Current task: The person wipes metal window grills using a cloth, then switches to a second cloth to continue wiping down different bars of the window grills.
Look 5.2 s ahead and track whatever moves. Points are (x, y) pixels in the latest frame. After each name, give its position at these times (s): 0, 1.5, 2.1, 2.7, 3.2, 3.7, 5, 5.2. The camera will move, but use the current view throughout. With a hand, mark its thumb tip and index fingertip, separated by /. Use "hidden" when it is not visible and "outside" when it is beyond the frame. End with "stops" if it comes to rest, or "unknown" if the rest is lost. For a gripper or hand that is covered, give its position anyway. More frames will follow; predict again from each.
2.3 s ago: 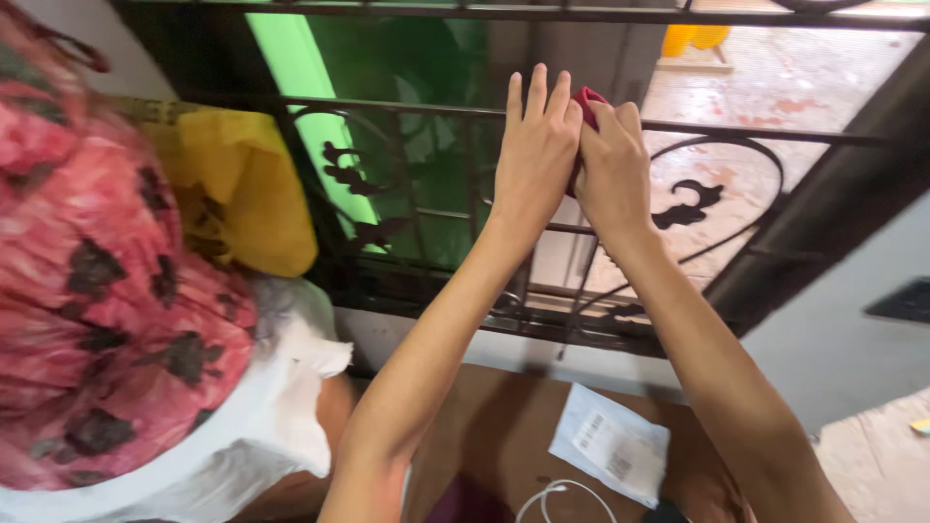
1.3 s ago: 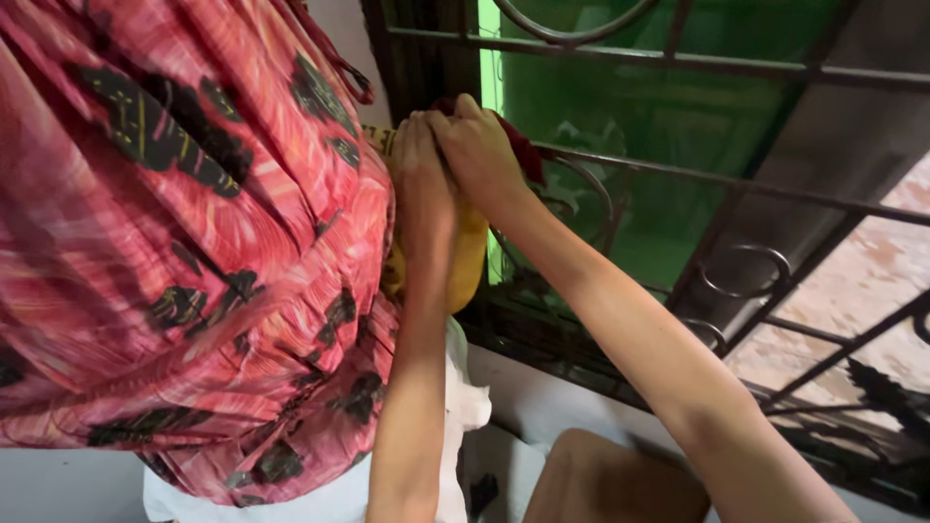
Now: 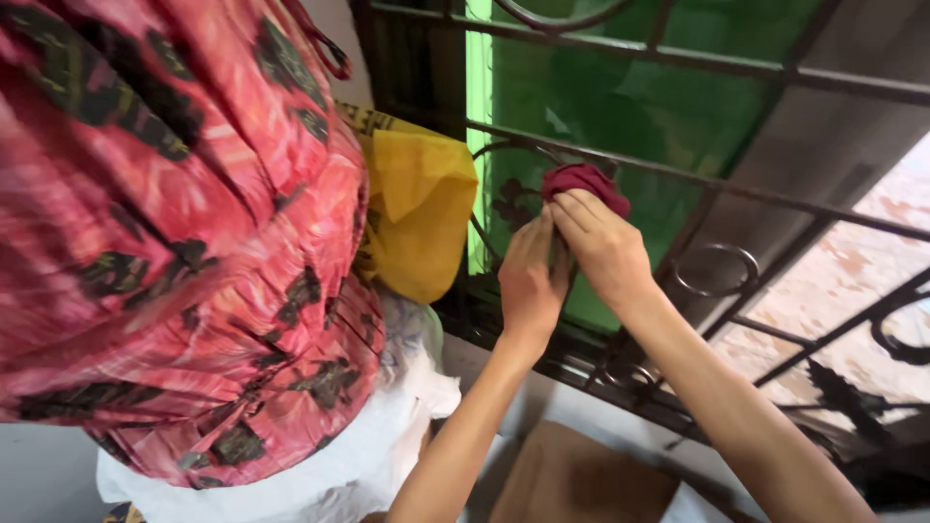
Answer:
small red cloth: (584, 185) (601, 259) (597, 245) (649, 284) (640, 274) (671, 358) (732, 219) (728, 214)
left hand: (560, 239)/(549, 209) (605, 331)/(593, 279) (601, 300)/(602, 260) (633, 349)/(642, 308) (610, 334)/(616, 294) (644, 379)/(654, 352) (699, 254)/(697, 218) (700, 233)/(697, 202)
right hand: (569, 232)/(554, 204) (598, 282)/(596, 264) (604, 277)/(602, 253) (641, 328)/(643, 291) (612, 316)/(616, 291) (661, 373)/(667, 349) (726, 232)/(751, 215) (726, 229)/(744, 223)

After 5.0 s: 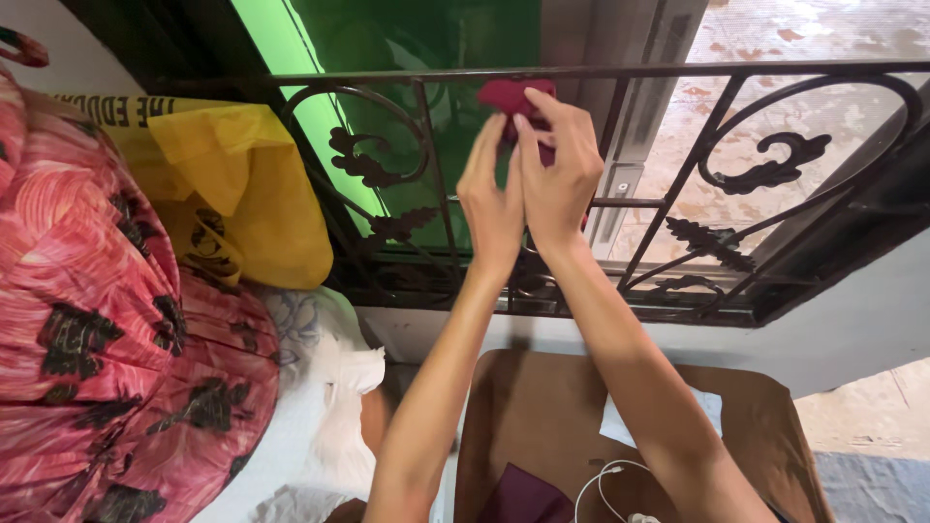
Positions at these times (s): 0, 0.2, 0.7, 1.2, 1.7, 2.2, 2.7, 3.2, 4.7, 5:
small red cloth: (517, 102) (519, 99) (505, 195) (516, 264) (504, 345) (517, 373) (577, 414) (620, 458) (564, 441) (529, 444)
left hand: (515, 148)/(499, 113) (507, 128)/(492, 98) (492, 242)/(496, 219) (498, 299)/(494, 283) (490, 325)/(491, 316) (515, 369)/(501, 349) (539, 405)/(536, 387) (577, 448)/(584, 450) (535, 427)/(534, 413) (506, 406)/(515, 408)
right hand: (518, 117)/(530, 92) (520, 114)/(531, 102) (509, 215)/(509, 209) (503, 283)/(507, 281) (545, 312)/(518, 310) (526, 366)/(526, 336) (591, 389)/(574, 394) (643, 439)/(623, 432) (561, 417)/(576, 407) (557, 426)/(566, 428)

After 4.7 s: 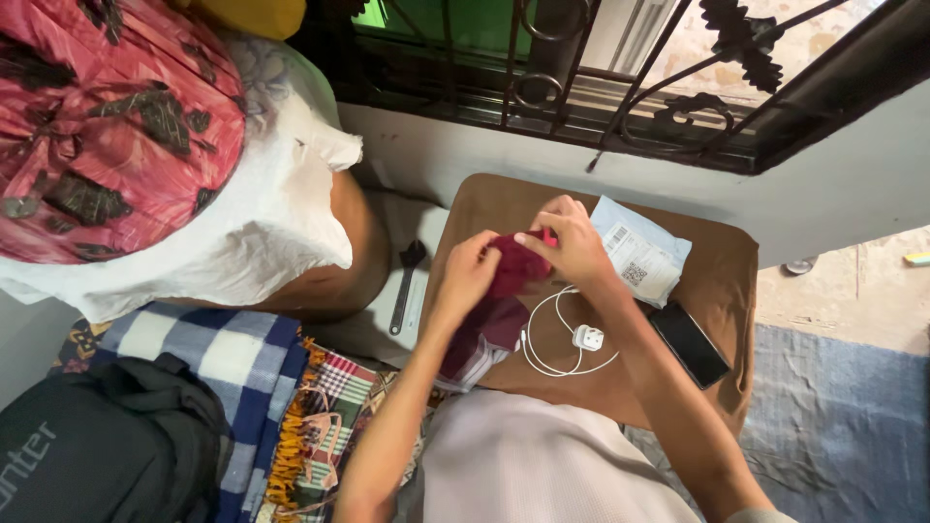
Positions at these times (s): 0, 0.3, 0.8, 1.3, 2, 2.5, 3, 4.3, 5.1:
small red cloth: (519, 261) (486, 265) (526, 252) (505, 242) (453, 237) (468, 188) (478, 184) (484, 72) (472, 114)
left hand: (494, 249)/(496, 238) (470, 229)/(479, 233) (511, 272)/(494, 233) (481, 239)/(485, 225) (432, 216)/(449, 199) (424, 192)/(430, 182) (469, 176)/(466, 174) (461, 101)/(467, 88) (452, 140)/(455, 130)
right hand: (520, 234)/(537, 228) (515, 250)/(523, 256) (527, 251)/(528, 233) (540, 234)/(528, 217) (486, 213)/(479, 212) (509, 181)/(513, 177) (492, 150)/(501, 144) (467, 108)/(471, 77) (457, 152)/(463, 120)

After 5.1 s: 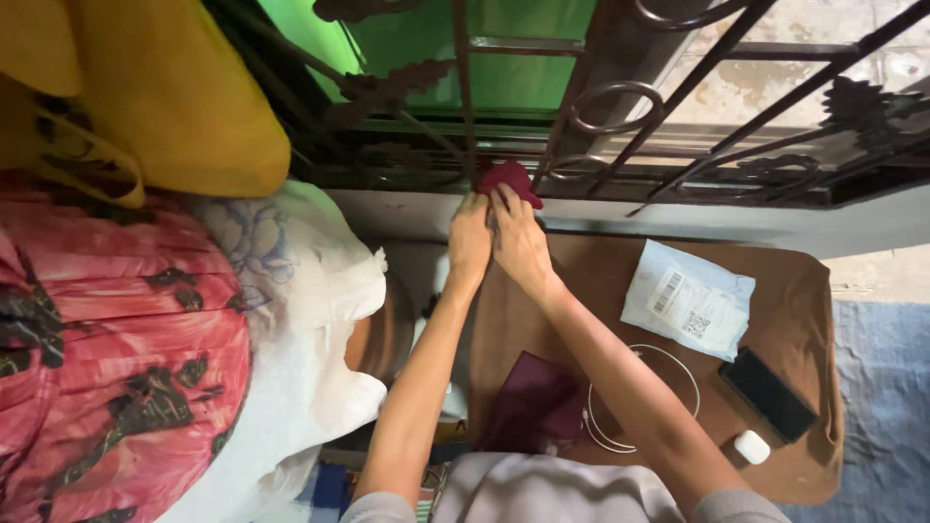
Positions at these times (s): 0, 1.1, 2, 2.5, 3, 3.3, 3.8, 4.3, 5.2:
small red cloth: (507, 183) (504, 199) (583, 194) (599, 274) (746, 388) (777, 383) (929, 473) outside outside
left hand: (487, 215)/(488, 203) (474, 219)/(473, 214) (557, 209)/(566, 199) (581, 276)/(582, 267) (735, 405)/(762, 365) (782, 381)/(789, 367) outside outside outside
right hand: (497, 231)/(499, 194) (502, 247)/(504, 200) (567, 231)/(576, 193) (584, 295)/(600, 263) (776, 379)/(757, 371) (849, 427)/(845, 396) outside outside outside

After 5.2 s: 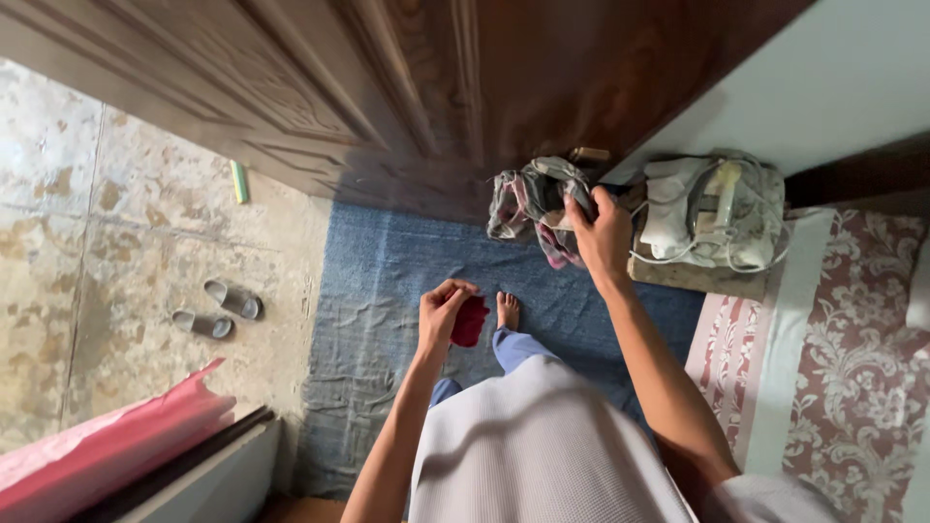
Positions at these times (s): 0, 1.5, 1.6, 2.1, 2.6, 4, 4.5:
small red cloth: (468, 320) hidden hidden outside outside outside outside
gray patterned cloth: (539, 208) outside outside outside outside outside outside
left hand: (464, 290)/(469, 295) outside outside outside outside outside outside
right hand: (564, 197)/(581, 208) (479, 521)/(480, 498) (419, 504)/(440, 484) outside outside outside outside

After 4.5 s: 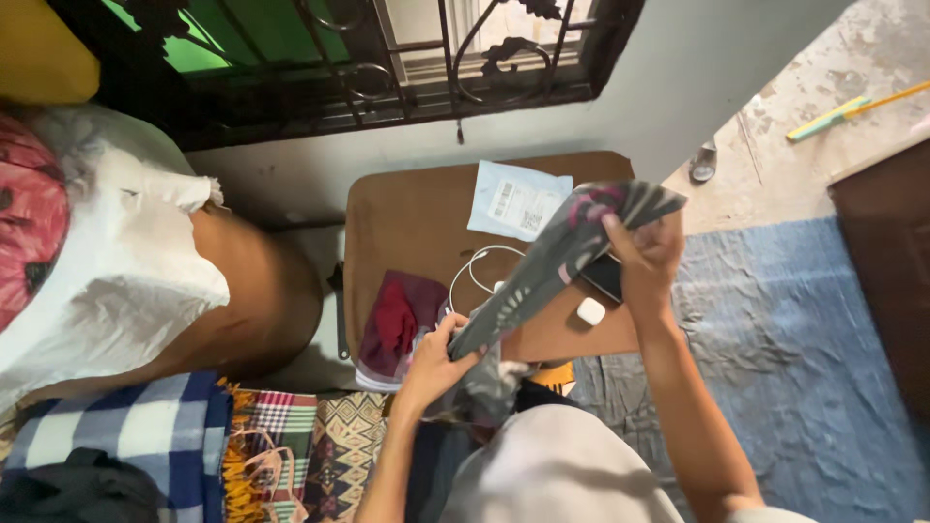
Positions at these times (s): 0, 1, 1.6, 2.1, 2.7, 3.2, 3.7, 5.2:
gray patterned cloth: (530, 283) (504, 82) (513, 63) (501, 83) (522, 24) (521, 1) outside outside
left hand: (480, 353)/(469, 331) (490, 111)/(487, 99) (500, 88)/(498, 77) (492, 98)/(490, 82) (498, 73)/(496, 57) (497, 66)/(496, 52) (472, 65)/(465, 46) (406, 54)/(392, 36)
right hand: (614, 222)/(631, 198) outside outside (549, 4)/outside outside outside outside outside

